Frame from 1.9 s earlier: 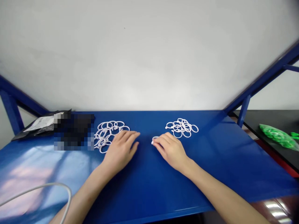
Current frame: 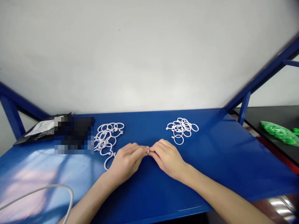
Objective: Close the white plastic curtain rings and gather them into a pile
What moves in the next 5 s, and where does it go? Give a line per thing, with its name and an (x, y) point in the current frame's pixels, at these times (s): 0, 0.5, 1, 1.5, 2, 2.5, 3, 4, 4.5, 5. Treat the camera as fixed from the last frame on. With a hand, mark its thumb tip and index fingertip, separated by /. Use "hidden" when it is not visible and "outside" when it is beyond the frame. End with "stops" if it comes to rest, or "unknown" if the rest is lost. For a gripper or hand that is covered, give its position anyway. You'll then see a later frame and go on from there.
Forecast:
white plastic curtain ring: (148, 151) (178, 128) hidden hidden hidden hidden hidden hidden hidden hidden
white plastic curtain ring: hidden hidden (145, 154) (148, 153) (148, 155) (148, 155) (184, 131) hidden hidden hidden
white plastic curtain ring: hidden hidden hidden hidden hidden hidden hidden (147, 154) (149, 153) (188, 129)
left hand: (144, 151)/(149, 151) (120, 133)/(121, 130) (144, 149)/(143, 149) (146, 150)/(147, 152) (146, 152)/(148, 156) (144, 153)/(148, 156) (122, 137)/(122, 137) (142, 153)/(146, 158) (144, 154)/(147, 158) (119, 135)/(118, 134)
right hand: (149, 152)/(150, 153) (177, 126)/(177, 126) (148, 155)/(145, 153) (150, 152)/(148, 151) (149, 154)/(148, 156) (149, 157)/(150, 157) (183, 131)/(185, 135) (148, 155)/(148, 156) (149, 156)/(148, 156) (186, 126)/(190, 129)

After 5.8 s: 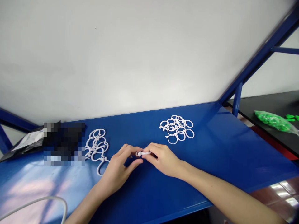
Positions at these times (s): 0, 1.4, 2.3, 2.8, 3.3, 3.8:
white plastic curtain ring: (143, 154) (141, 154) (163, 127) hidden hidden hidden
white plastic curtain ring: (103, 168) (103, 168) (125, 159) (133, 161) (141, 159) (141, 156)
left hand: (139, 157)/(141, 152) (140, 154)/(141, 156) (124, 152)/(128, 149) (132, 154)/(133, 153) (136, 153)/(137, 154) (139, 154)/(140, 154)
right hand: (143, 155)/(142, 157) (142, 155)/(141, 156) (161, 128)/(159, 126) (141, 158)/(140, 152) (141, 156)/(141, 156) (142, 155)/(141, 156)

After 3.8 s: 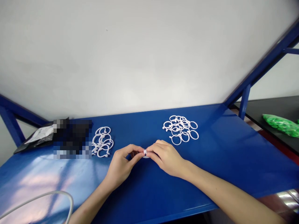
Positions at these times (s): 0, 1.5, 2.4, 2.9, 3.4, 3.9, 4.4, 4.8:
white plastic curtain ring: (146, 154) (164, 118) stops
white plastic curtain ring: hidden (117, 142) (144, 147) (144, 158) (145, 154) (146, 157) (165, 129) hidden
white plastic curtain ring: hidden hidden (114, 141) (114, 141) (114, 141) (114, 141) (120, 140) (125, 139)
left hand: (143, 152)/(144, 153) (121, 143)/(123, 138) (137, 145)/(141, 152) (143, 150)/(142, 152) (142, 152)/(142, 152) (145, 157)/(144, 158) (127, 143)/(124, 137) (129, 145)/(129, 146)
right hand: (146, 153)/(145, 155) (166, 127)/(163, 124) (149, 153)/(147, 153) (150, 155)/(143, 153) (146, 151)/(146, 147) (148, 157)/(146, 160) (162, 130)/(161, 131) (160, 135)/(158, 131)

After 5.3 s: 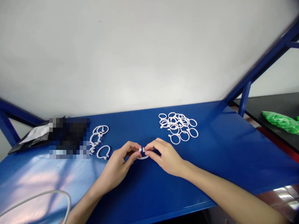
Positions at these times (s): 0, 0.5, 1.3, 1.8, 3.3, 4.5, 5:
white plastic curtain ring: (143, 154) (144, 154) (165, 131) hidden (166, 132) stops
white plastic curtain ring: (103, 152) (103, 152) (121, 147) (131, 145) (142, 151) (144, 154) (146, 155)
left hand: (140, 151)/(141, 151) (142, 157)/(147, 156) (117, 141)/(110, 135) (132, 147)/(133, 141) (139, 149)/(141, 149) (143, 155)/(147, 154) (144, 157)/(149, 156)
right hand: (146, 152)/(145, 152) (145, 156)/(144, 158) (162, 132)/(162, 134) (158, 137)/(157, 135) (144, 153)/(144, 153) (146, 154)/(145, 157) (146, 155)/(147, 157)

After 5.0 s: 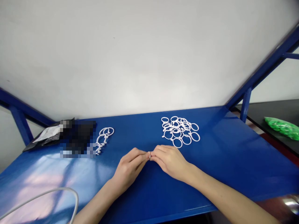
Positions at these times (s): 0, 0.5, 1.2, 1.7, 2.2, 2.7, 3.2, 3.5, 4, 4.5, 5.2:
white plastic curtain ring: (150, 156) (174, 132) hidden hidden hidden hidden hidden hidden hidden hidden hidden
white plastic curtain ring: hidden hidden (149, 151) (151, 150) (147, 149) (147, 152) (148, 156) (148, 156) (183, 129) hidden hidden
white plastic curtain ring: hidden hidden (141, 158) (131, 149) (130, 148) (130, 148) (130, 148) (130, 148) (127, 145) (139, 150) (141, 156)
left hand: (147, 158)/(152, 157) (112, 136)/(110, 135) (146, 149)/(145, 151) (136, 145)/(138, 142) (145, 150)/(145, 150) (145, 151)/(145, 152) (145, 157)/(149, 158) (146, 158)/(150, 159) (131, 147)/(129, 149) (139, 145)/(138, 150) (146, 151)/(146, 159)
right hand: (150, 156)/(150, 158) (173, 133)/(172, 131) (148, 151)/(147, 150) (150, 147)/(152, 153) (148, 152)/(146, 149) (149, 151)/(147, 152) (150, 155)/(148, 160) (148, 157)/(149, 160) (183, 127)/(184, 131) (154, 147)/(153, 141) (143, 164)/(142, 165)

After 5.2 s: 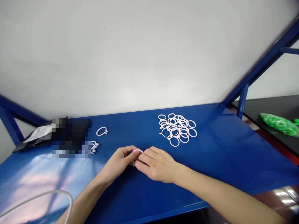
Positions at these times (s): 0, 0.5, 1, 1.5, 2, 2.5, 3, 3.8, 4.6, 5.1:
white plastic curtain ring: (137, 154) (143, 149) (143, 155) (155, 132) (172, 119) hidden hidden hidden hidden hidden
white plastic curtain ring: (101, 131) (101, 131) (101, 131) (101, 131) (106, 133) (118, 140) (143, 150) (145, 156) (174, 126) hidden
white plastic curtain rings: (93, 147) (93, 147) (93, 147) (93, 147) (93, 147) (93, 147) (93, 147) (93, 147) (114, 143) (126, 141)
left hand: (142, 150)/(142, 157) (138, 149)/(140, 147) (141, 156)/(144, 157) (127, 138)/(128, 130) (114, 136)/(114, 133) (122, 139)/(120, 141) (140, 150)/(141, 151) (143, 158)/(144, 158) (113, 140)/(111, 137) (127, 145)/(129, 137)
right hand: (139, 163)/(138, 163) (145, 148)/(144, 150) (145, 155)/(144, 158) (155, 133)/(153, 133) (169, 120)/(166, 119) (157, 133)/(154, 130) (145, 152)/(142, 149) (146, 157)/(145, 159) (172, 125)/(173, 123) (148, 152)/(150, 148)

